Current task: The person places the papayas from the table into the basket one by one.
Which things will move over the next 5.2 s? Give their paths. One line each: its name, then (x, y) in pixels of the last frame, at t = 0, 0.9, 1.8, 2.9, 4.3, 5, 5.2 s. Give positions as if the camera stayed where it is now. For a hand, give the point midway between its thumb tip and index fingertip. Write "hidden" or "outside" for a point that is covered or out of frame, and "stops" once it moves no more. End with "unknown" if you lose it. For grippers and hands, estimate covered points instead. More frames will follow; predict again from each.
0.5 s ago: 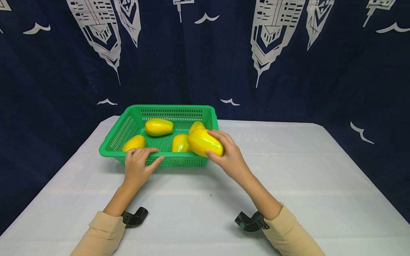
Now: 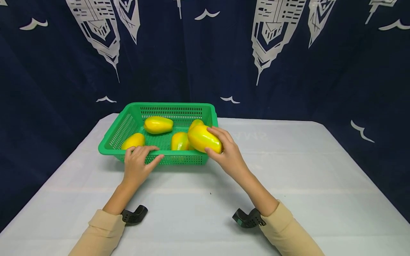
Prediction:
yellow papaya: (205, 139) (201, 137) (193, 138) (193, 141) stops
yellow papaya: (180, 142) (178, 142) (172, 142) (158, 146) stops
right hand: (211, 138) (208, 136) (204, 139) (205, 141) (220, 131) (238, 120) (242, 117)

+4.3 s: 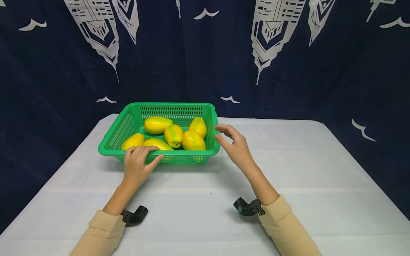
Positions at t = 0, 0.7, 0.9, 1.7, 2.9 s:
right hand: (220, 131) (238, 120) (242, 117) (253, 121) unknown

